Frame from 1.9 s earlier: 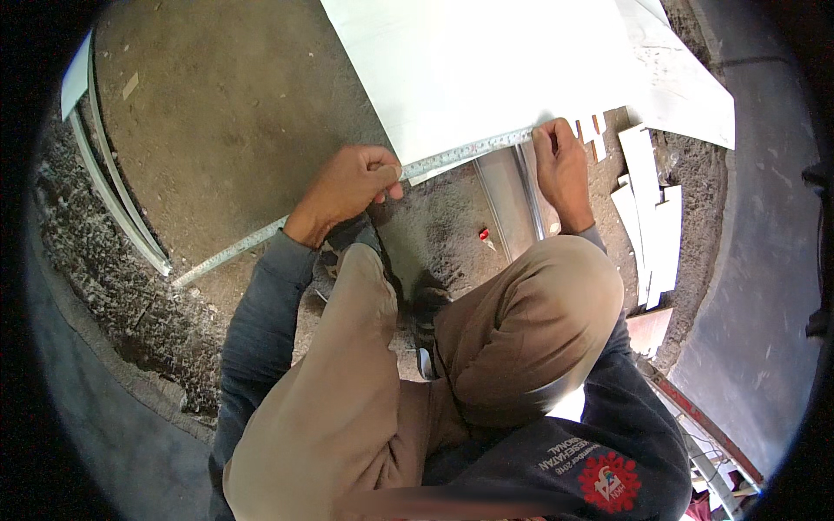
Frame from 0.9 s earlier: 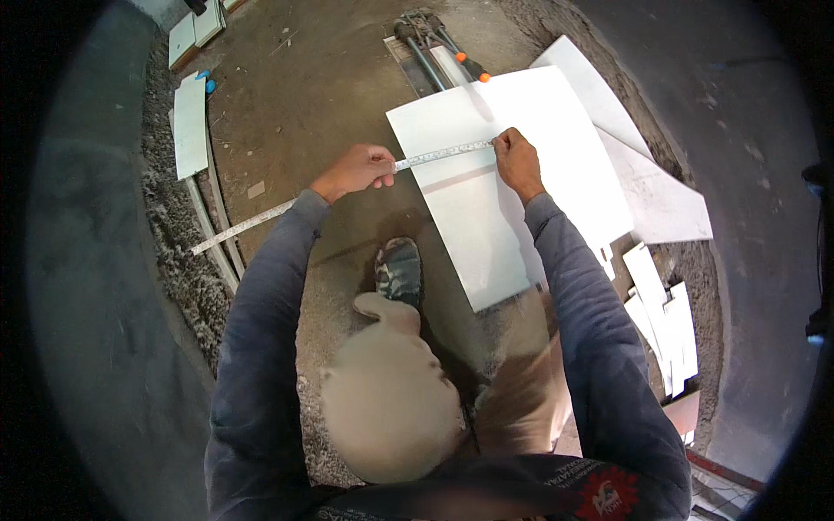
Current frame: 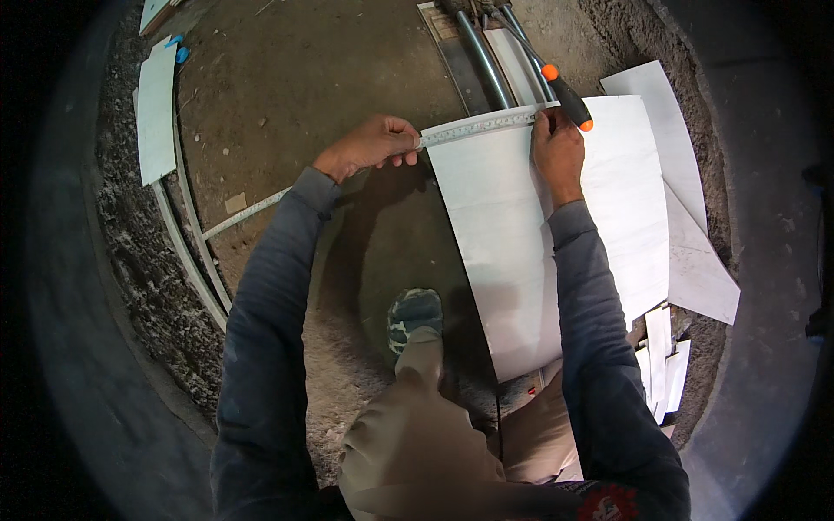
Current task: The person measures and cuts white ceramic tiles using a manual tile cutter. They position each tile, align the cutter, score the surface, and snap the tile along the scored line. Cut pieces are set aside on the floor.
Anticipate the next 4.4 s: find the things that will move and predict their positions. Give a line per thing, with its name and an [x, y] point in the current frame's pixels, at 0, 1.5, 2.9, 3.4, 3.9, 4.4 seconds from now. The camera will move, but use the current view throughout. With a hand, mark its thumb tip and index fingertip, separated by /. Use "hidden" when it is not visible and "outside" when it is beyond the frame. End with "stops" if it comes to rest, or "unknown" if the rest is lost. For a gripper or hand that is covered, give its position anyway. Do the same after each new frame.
white measuring tape strip: [425, 138] [434, 143] [415, 142] [414, 143] [413, 144] [339, 141]
left hand: [419, 140]/[418, 150] [423, 140]/[422, 148] [417, 141]/[417, 148] [416, 139]/[415, 148] [413, 139]/[414, 146] [340, 139]/[345, 143]
right hand: [540, 115]/[544, 114] [543, 115]/[547, 115] [540, 112]/[542, 111] [539, 114]/[546, 113] [542, 120]/[546, 121] [595, 204]/[609, 197]

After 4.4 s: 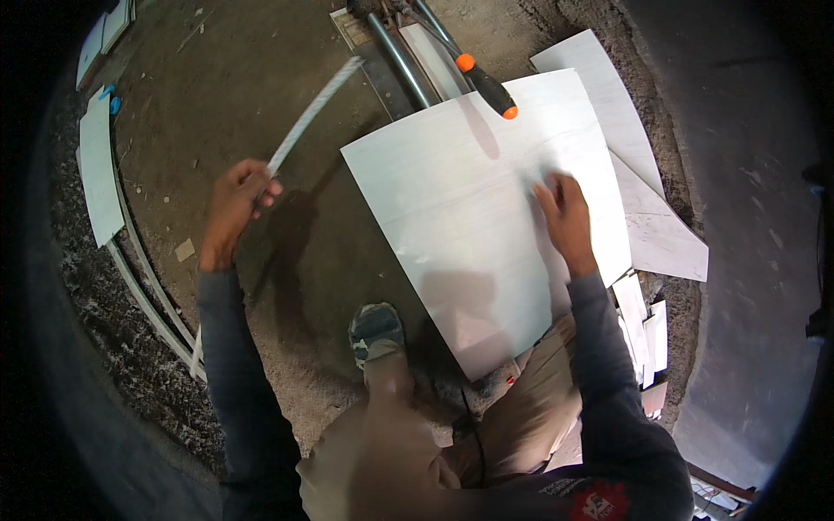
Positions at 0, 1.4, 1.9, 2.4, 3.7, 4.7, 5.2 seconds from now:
white measuring tape strip: [274, 167] [246, 302] stops
large square white tile: [485, 208] [457, 263] [358, 310] [353, 270] [347, 242] stops
narrow white tile offcut: [434, 63] [434, 63] [434, 63] [434, 63] [434, 63] [507, 177] [522, 159]
left hand: [265, 172]/[271, 174] [290, 313]/[340, 278] [205, 369]/[225, 335] [210, 309]/[245, 290] [229, 303]/[243, 290] stops
right hand: [537, 189]/[552, 179] [603, 258]/[576, 255] [512, 306]/[481, 294] [491, 275]/[472, 263] [504, 211]/[537, 173] [519, 222]/[539, 173] [524, 209]/[539, 178]

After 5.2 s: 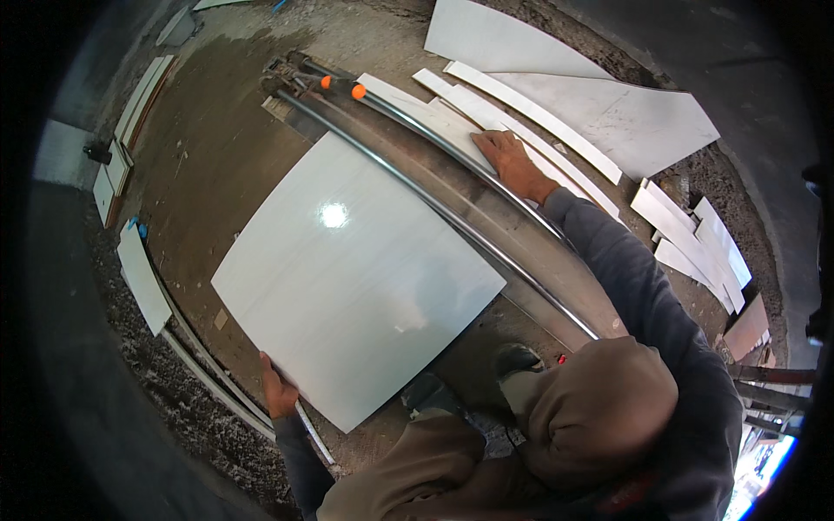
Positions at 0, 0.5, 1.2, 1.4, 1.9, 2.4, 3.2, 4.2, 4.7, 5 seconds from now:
large square white tile: [354, 277] [354, 275] [361, 228] [367, 216] [370, 198] [373, 195] [373, 196] [379, 189] [371, 187] [373, 184]
narrow white tile offcut: [453, 130] [523, 125] stops
left hand: [263, 356]/[277, 342] [280, 365]/[270, 346] [306, 321]/[297, 304] [292, 290]/[310, 277] [296, 268]/[312, 257] [300, 264]/[315, 256] [297, 264]/[312, 252] [298, 259]/[313, 248] [296, 255]/[311, 247] [290, 252]/[308, 245]
right hand: [482, 173]/[477, 137] [559, 185]/[565, 154] [544, 233]/[552, 218] [539, 224]/[547, 214] [525, 207]/[537, 210] [516, 198]/[530, 210] [410, 209]/[428, 195] [500, 184]/[512, 164] [505, 172]/[525, 163] [507, 170]/[520, 162]

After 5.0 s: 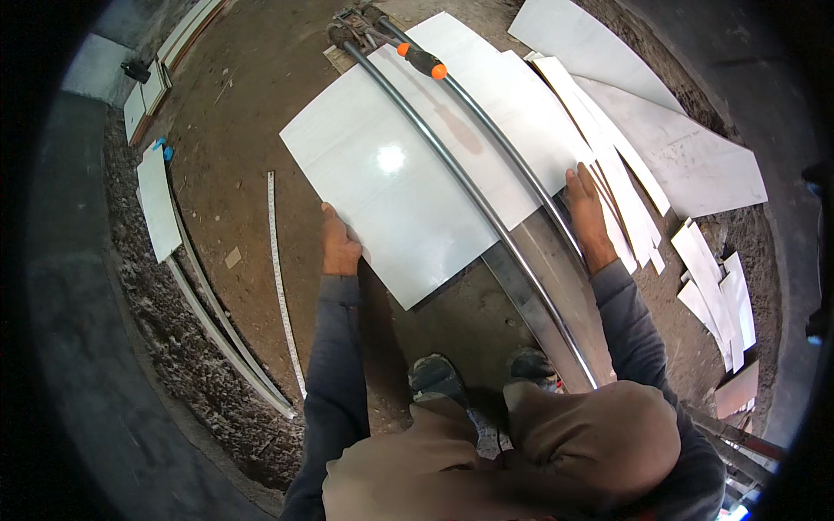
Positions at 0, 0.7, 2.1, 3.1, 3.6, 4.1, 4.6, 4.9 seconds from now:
large square white tile: [430, 152] [442, 166] [432, 151] [430, 152] [430, 153] [430, 153] [439, 161] [437, 161]
left hand: [323, 202]/[344, 199] [363, 255]/[372, 252] [345, 235]/[358, 228] [346, 234]/[354, 226] [346, 235]/[352, 227] [346, 235]/[355, 227] [350, 246]/[364, 239] [350, 244]/[362, 237]

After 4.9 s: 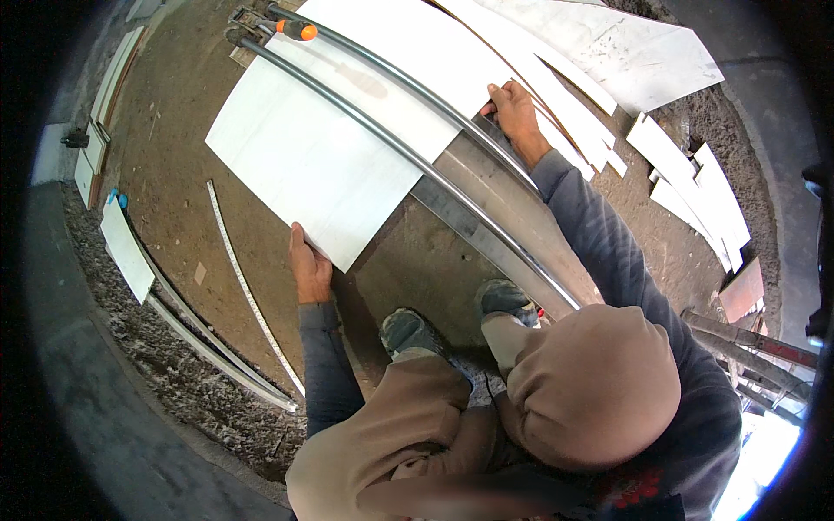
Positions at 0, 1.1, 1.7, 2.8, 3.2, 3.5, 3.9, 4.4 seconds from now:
large square white tile: [356, 120] [344, 112] [346, 112] [333, 123] stops
tile cutter slider with black and orange handle: [294, 30] [294, 30] [294, 30] [286, 9] [437, 83] [554, 198] [559, 213] [554, 222]
left hand: [295, 224]/[307, 215] [298, 224]/[312, 212] [307, 227]/[313, 217] [287, 257]/[294, 250] [293, 188]/[303, 179] [348, 107]/[335, 94] [374, 56]/[371, 76] [375, 89]/[381, 78]
right hand: [489, 86]/[494, 96] [494, 85]/[499, 98] [494, 88]/[500, 98] [263, 6]/[273, 20] [423, 83]/[425, 76] [555, 208]/[541, 183] [556, 223]/[550, 194] [547, 229]/[549, 208]

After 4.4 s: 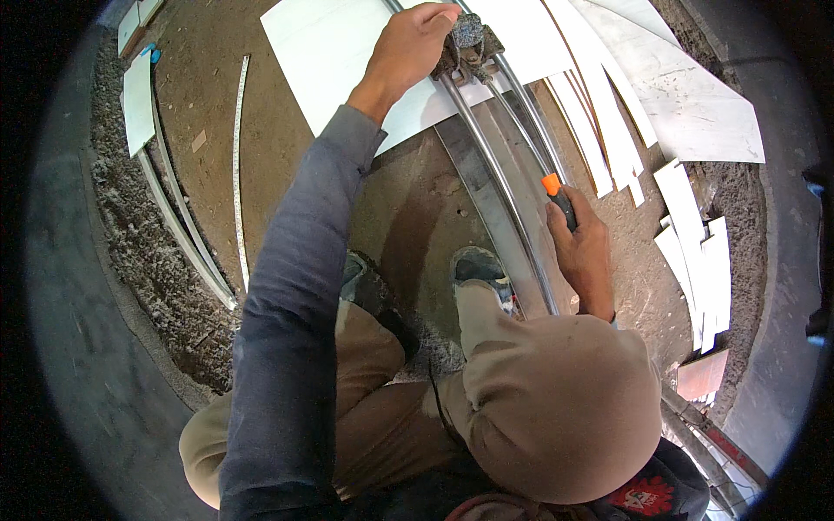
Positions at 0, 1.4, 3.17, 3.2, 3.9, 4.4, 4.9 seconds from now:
large square white tile: [384, 39] [406, 52] [407, 57] [407, 57] [409, 59] [385, 44] [385, 44]
tile cutter slider with black and orange handle: [563, 207] [563, 210] [563, 213] [563, 214] [561, 216] [497, 75] outside
left hand: [447, 15]/[456, 11] [402, 130]/[414, 130] [401, 132]/[413, 131] [401, 132]/[413, 132] [401, 133]/[416, 132] [410, 139]/[418, 138] [409, 144]/[419, 142]
right hand: [555, 208]/[563, 192] [555, 209]/[562, 193] [555, 212]/[560, 197] [556, 212]/[560, 197] [556, 216]/[560, 202] [485, 67]/[491, 49] outside

